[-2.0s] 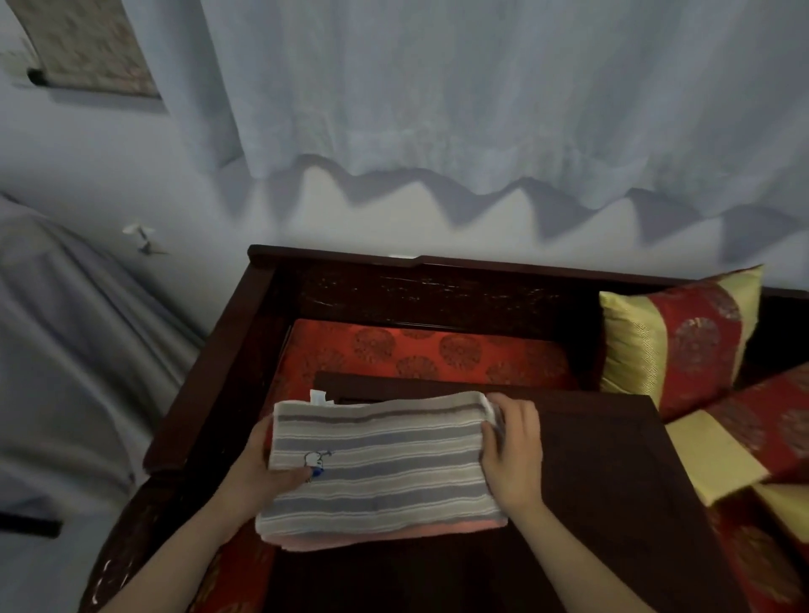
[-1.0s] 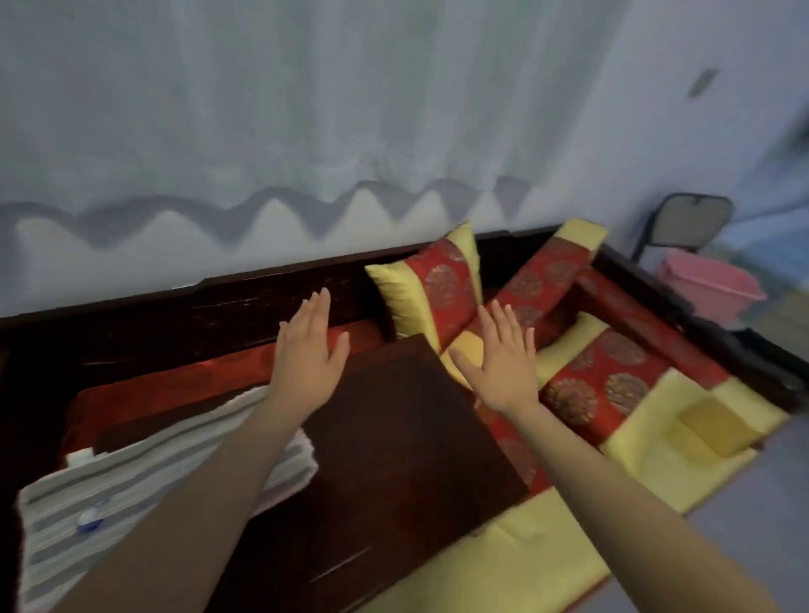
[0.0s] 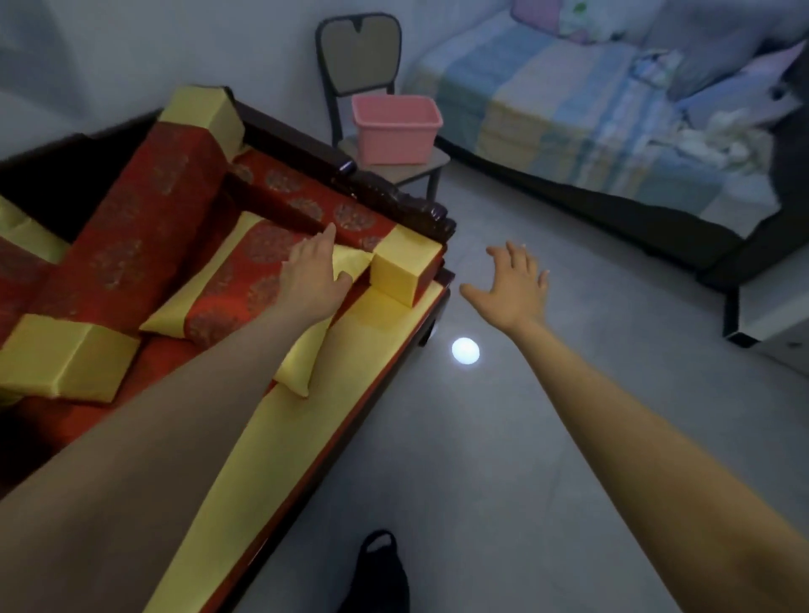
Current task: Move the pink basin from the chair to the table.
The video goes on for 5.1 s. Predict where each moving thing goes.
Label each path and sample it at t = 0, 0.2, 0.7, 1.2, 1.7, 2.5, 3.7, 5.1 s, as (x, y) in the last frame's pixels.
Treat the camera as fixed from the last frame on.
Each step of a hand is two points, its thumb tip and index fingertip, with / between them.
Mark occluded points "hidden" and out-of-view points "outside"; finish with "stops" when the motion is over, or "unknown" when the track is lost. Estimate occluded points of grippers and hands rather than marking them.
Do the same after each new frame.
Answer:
pink plastic basin: (396, 128) (396, 128) (396, 128) (396, 128) (396, 128) (395, 123) (408, 100) (482, 401)
left hand: (345, 273)/(327, 225) (404, 222)/(389, 182) (472, 148)/(456, 128) (456, 103)/(444, 93) (429, 70)/(412, 75) (362, 107)/(352, 110) (383, 91)/(386, 102) (652, 490)/(634, 491)
right hand: (462, 280)/(491, 246) (506, 228)/(531, 200) (540, 144)/(549, 121) (512, 105)/(511, 92) (472, 71)/(469, 65) (426, 106)/(434, 104) (423, 64)/(418, 60) (397, 313)/(378, 330)

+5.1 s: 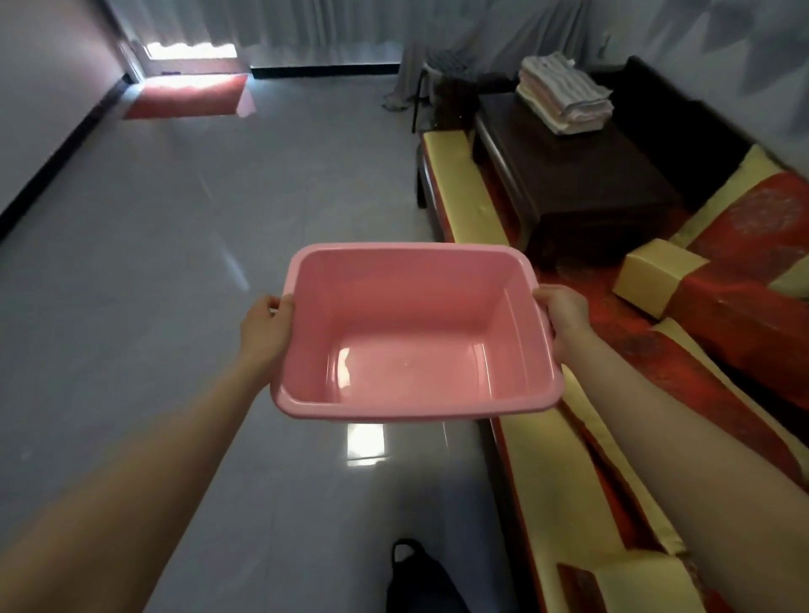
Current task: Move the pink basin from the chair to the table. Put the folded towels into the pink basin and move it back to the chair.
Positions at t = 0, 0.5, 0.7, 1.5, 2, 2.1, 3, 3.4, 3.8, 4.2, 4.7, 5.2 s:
stack of folded towels with striped top: (565, 91) (565, 91) (565, 91) (565, 91) (565, 91) (565, 91) (565, 91) (565, 91) (559, 93) (558, 84) (560, 56) outside
pink plastic basin: (416, 332) (363, 214) (372, 168) (512, 95) (568, 119) (575, 123) (590, 131) stops
left hand: (287, 292)/(291, 309) (268, 179)/(272, 195) (293, 125)/(295, 141) (475, 41)/(471, 54) (548, 65)/(541, 77) (559, 69)/(553, 80) (587, 53)/(575, 65) (571, 28)/(571, 33) (553, 60)/(544, 73) (554, 49)/(547, 78) (560, 34)/(564, 41) outside
right hand: (530, 302)/(527, 289) (440, 179)/(439, 180) (445, 140)/(447, 140) (577, 89)/(580, 92) (630, 116)/(634, 113) (635, 124)/(639, 119) (656, 91)/(676, 94) (618, 30)/(639, 40) (579, 82)/(609, 112) (579, 69)/(582, 110) (573, 55)/(573, 74) outside

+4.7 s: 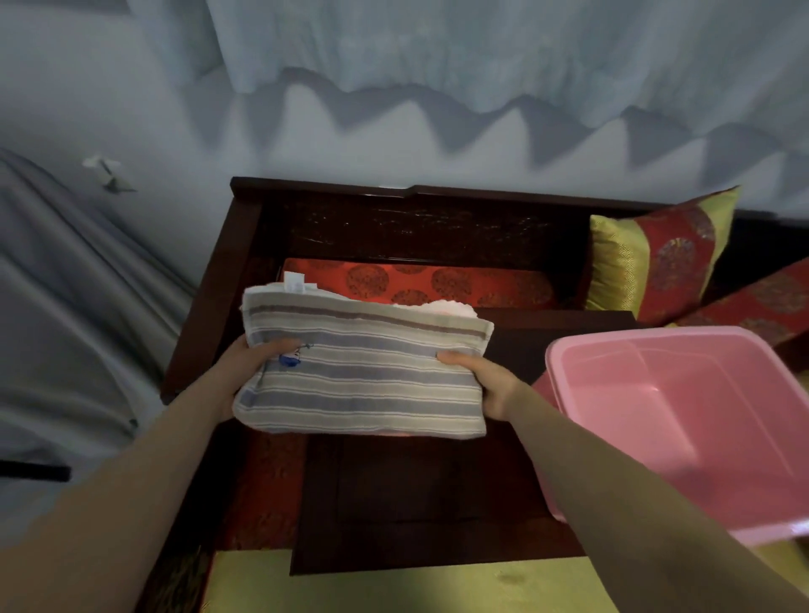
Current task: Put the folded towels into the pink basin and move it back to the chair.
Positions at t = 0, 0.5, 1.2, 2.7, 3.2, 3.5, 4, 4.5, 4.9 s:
stack of folded towels with striped top: (364, 367) (539, 251) (731, 423) (697, 442) (733, 458) outside outside outside outside
pink plastic basin: (683, 430) (683, 430) (683, 430) (709, 432) (735, 446) outside outside outside outside
left hand: (300, 343)/(298, 331) (454, 208)/(442, 218) (672, 398)/(643, 384) (601, 410)/(573, 363) (613, 367)/(597, 392) (733, 374)/(732, 437) outside outside outside
right hand: (434, 362)/(431, 364) (633, 240)/(607, 251) outside/(763, 398) (770, 378)/(781, 350) outside/(808, 371) outside outside outside outside

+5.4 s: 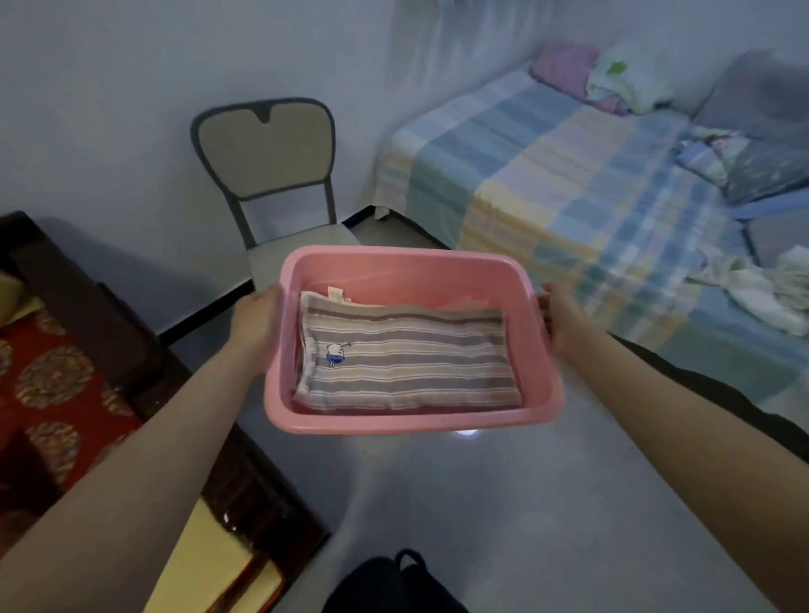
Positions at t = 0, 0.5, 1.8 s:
stack of folded towels with striped top: (404, 356) (369, 239) (308, 235)
pink plastic basin: (412, 341) (370, 230) (307, 230)
left hand: (279, 292)/(290, 305) (272, 210)/(284, 223) (246, 238)/(248, 247)
right hand: (545, 287)/(533, 303) (444, 187)/(440, 191) (349, 205)/(348, 199)

